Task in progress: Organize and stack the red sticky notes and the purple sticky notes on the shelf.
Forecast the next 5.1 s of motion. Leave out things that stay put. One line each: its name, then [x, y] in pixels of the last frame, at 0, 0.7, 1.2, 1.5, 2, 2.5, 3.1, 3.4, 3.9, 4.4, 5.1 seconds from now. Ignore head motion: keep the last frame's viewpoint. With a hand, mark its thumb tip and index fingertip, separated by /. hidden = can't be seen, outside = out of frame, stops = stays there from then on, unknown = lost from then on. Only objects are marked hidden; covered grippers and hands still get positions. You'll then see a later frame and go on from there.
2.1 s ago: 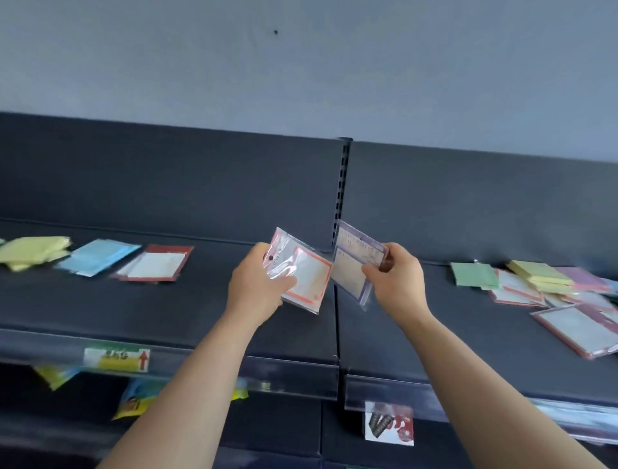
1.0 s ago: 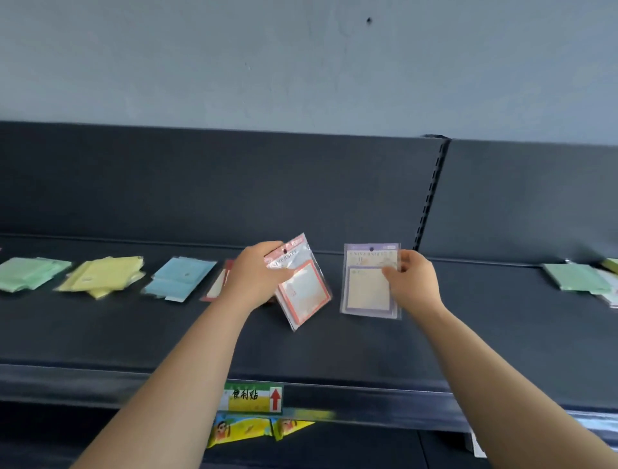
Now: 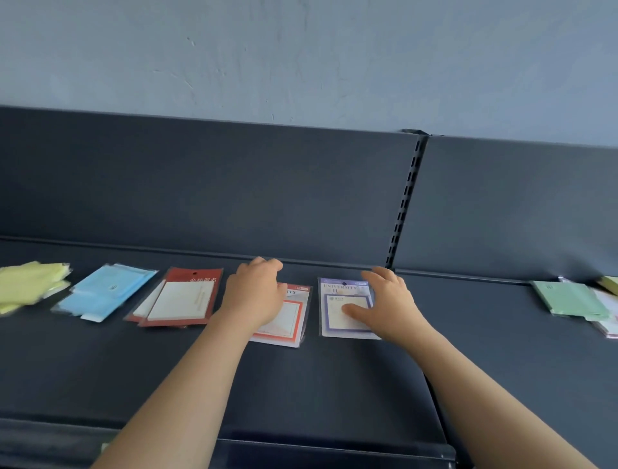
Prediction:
red sticky note pack with white pad: outside outside outside outside outside [595, 336] [604, 321] [604, 295] [483, 287] [320, 285] [166, 294]
orange-red bordered sticky note pack: [608, 311] [608, 311] [608, 311] [608, 311] [570, 308] [554, 315] [587, 320] [578, 301] [489, 270] [384, 270] [279, 291]
left hand: [281, 278]/[279, 261] [452, 307]/[443, 299] [617, 323]/[603, 309] outside [584, 332]/[577, 323] [554, 324]/[533, 328] [570, 324]/[557, 319] [550, 300]/[549, 287] [429, 294]/[428, 277] [290, 289]/[290, 268] [149, 290]/[156, 287]
right hand: [344, 302]/[362, 271] [512, 337]/[524, 313] outside outside outside/[615, 334] [593, 344]/[601, 327] [613, 350]/outside outside [533, 295]/[529, 286] [411, 296]/[410, 288] [290, 307]/[299, 299]

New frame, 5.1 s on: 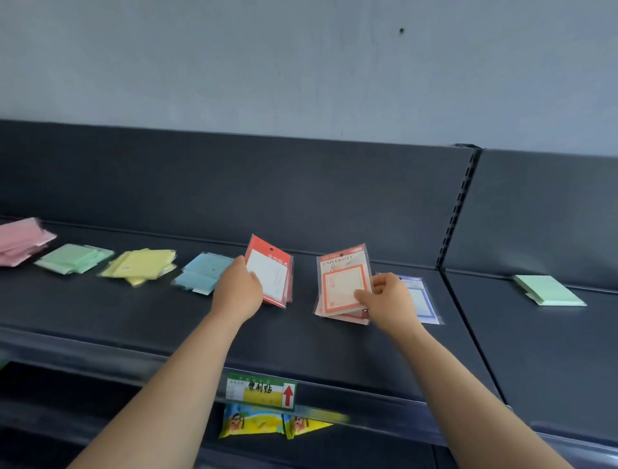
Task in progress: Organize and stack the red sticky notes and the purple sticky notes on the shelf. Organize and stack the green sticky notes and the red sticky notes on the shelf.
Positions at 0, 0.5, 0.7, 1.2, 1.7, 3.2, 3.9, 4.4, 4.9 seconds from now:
red sticky note pack with white pad: [268, 272] [279, 279] [292, 279] stops
orange-red bordered sticky note pack: [345, 280] [344, 295] stops
green sticky note pad: [549, 290] [549, 290] [549, 290] [549, 290] [549, 290] [600, 308] [415, 293] [262, 285] [193, 277]
dark red sticky note pack with white pad: outside outside outside outside outside outside [477, 285] [343, 269] [278, 269]
left hand: [247, 271]/[249, 270] [255, 275]/[248, 264] [285, 264]/[283, 255] [434, 285]/[430, 284] [595, 316]/[574, 305] [605, 315]/[570, 291] [398, 291]/[392, 282] [246, 284]/[247, 274] [176, 277]/[175, 266]
right hand: [359, 292]/[365, 286] [356, 294]/[374, 291] [380, 284]/[386, 279] [505, 304]/[509, 300] outside outside [505, 298]/[508, 279] [353, 279]/[361, 262] [284, 270]/[297, 258]

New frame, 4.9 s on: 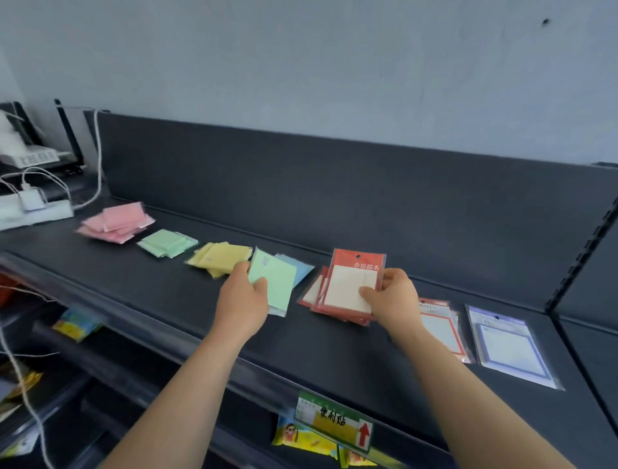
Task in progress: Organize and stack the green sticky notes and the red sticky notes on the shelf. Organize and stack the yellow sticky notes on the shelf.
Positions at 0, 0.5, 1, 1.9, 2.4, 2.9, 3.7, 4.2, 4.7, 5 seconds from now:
green sticky note pad: [273, 280] [241, 263] [173, 236] [162, 236] stops
left hand: [257, 277]/[257, 266] [220, 262]/[226, 248] [153, 235]/[164, 225] [155, 226]/[166, 221] [234, 251]/[243, 248] [417, 332]/[419, 331] outside outside outside outside
right hand: [363, 287]/[377, 275] [289, 263]/[298, 250] [183, 244]/[195, 234] [183, 232]/[191, 232] [272, 265]/[281, 265] [489, 378]/[498, 373] outside outside outside outside

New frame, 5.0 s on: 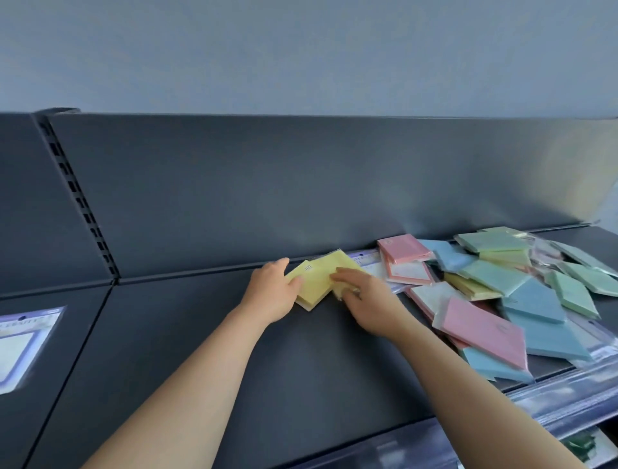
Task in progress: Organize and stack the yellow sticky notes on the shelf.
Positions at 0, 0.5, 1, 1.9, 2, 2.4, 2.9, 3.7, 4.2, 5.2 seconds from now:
small yellow sticky note pad: [301, 278] [292, 290] [170, 309] outside hidden hidden outside hidden hidden hidden
large yellow sticky note pad: [328, 272] [325, 272] [225, 286] outside outside outside outside outside outside hidden
left hand: [300, 274]/[285, 257] [292, 299]/[269, 289] [154, 312]/[158, 301] outside outside outside outside outside outside outside
right hand: [345, 290]/[331, 274] [332, 290]/[336, 272] [247, 290]/[239, 266] outside outside outside outside outside outside [59, 423]/[103, 403]

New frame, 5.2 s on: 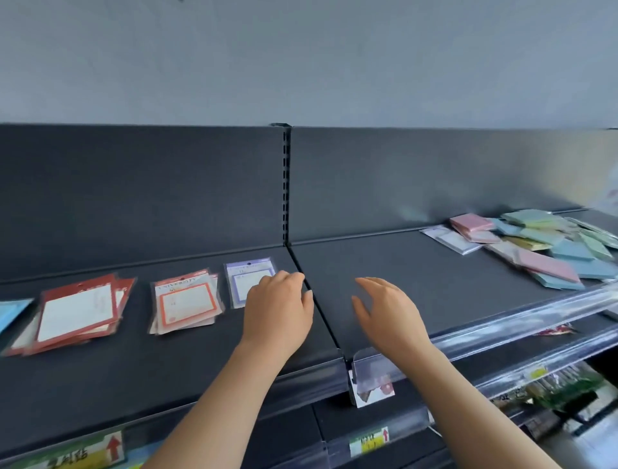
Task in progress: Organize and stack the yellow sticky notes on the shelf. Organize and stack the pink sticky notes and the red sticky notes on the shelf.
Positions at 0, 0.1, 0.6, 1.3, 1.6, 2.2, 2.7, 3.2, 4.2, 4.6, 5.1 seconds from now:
pink sticky note pad: [471, 222] [471, 222] [471, 222] [475, 219] [464, 227] [438, 241] [422, 230] [386, 228] [130, 310] [79, 323] [26, 322]
orange-red bordered sticky note pack: [480, 235] [480, 235] [480, 235] [473, 234] [468, 242] [462, 255] [452, 252] [441, 233] [218, 284] [180, 290] [150, 309]
blue sticky note pad: hidden hidden [497, 220] [497, 220] [500, 219] [556, 206] [556, 206] [556, 206] hidden hidden hidden
left hand: [308, 283]/[302, 277] [326, 274]/[319, 271] [388, 260]/[380, 257] [434, 242]/[422, 240] [431, 237]/[420, 235] [444, 250]/[419, 246] [432, 244]/[408, 231] [383, 232]/[359, 214] [103, 322]/[108, 309] [50, 335]/[51, 320] outside
right hand: [359, 295]/[364, 292] [373, 288]/[376, 285] [437, 266]/[437, 256] [482, 234]/[473, 234] [473, 242]/[461, 235] [459, 254]/[464, 249] [461, 252]/[456, 233] [452, 225]/[443, 215] [247, 278]/[234, 263] [209, 281]/[204, 273] [144, 288]/[141, 272]

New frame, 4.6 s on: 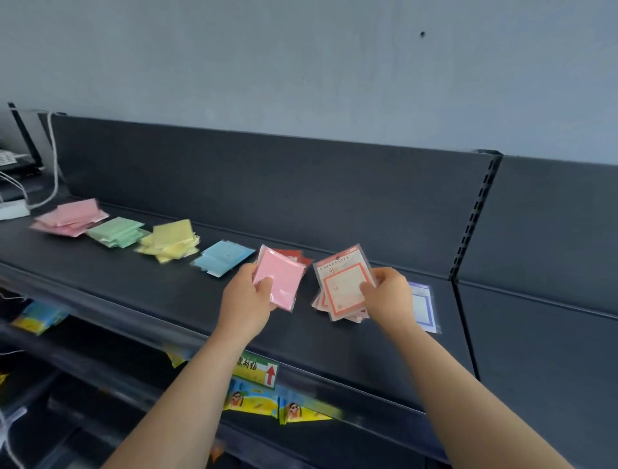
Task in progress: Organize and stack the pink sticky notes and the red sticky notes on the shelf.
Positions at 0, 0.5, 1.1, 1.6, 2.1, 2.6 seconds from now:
pink sticky note pad: [279, 278] [250, 263] [123, 226] [64, 208] [32, 189] [41, 197]
orange-red bordered sticky note pack: [346, 282] [320, 288] [320, 288] hidden hidden hidden
left hand: [264, 278]/[266, 268] [237, 262]/[243, 257] [128, 228]/[137, 219] [71, 216]/[65, 210] [39, 203]/[35, 190] [52, 209]/[57, 209]
right hand: [370, 285]/[367, 276] [321, 270]/[322, 257] [164, 231]/[172, 229] [102, 212]/[111, 211] [74, 204]/[82, 199] [80, 209]/[85, 211]

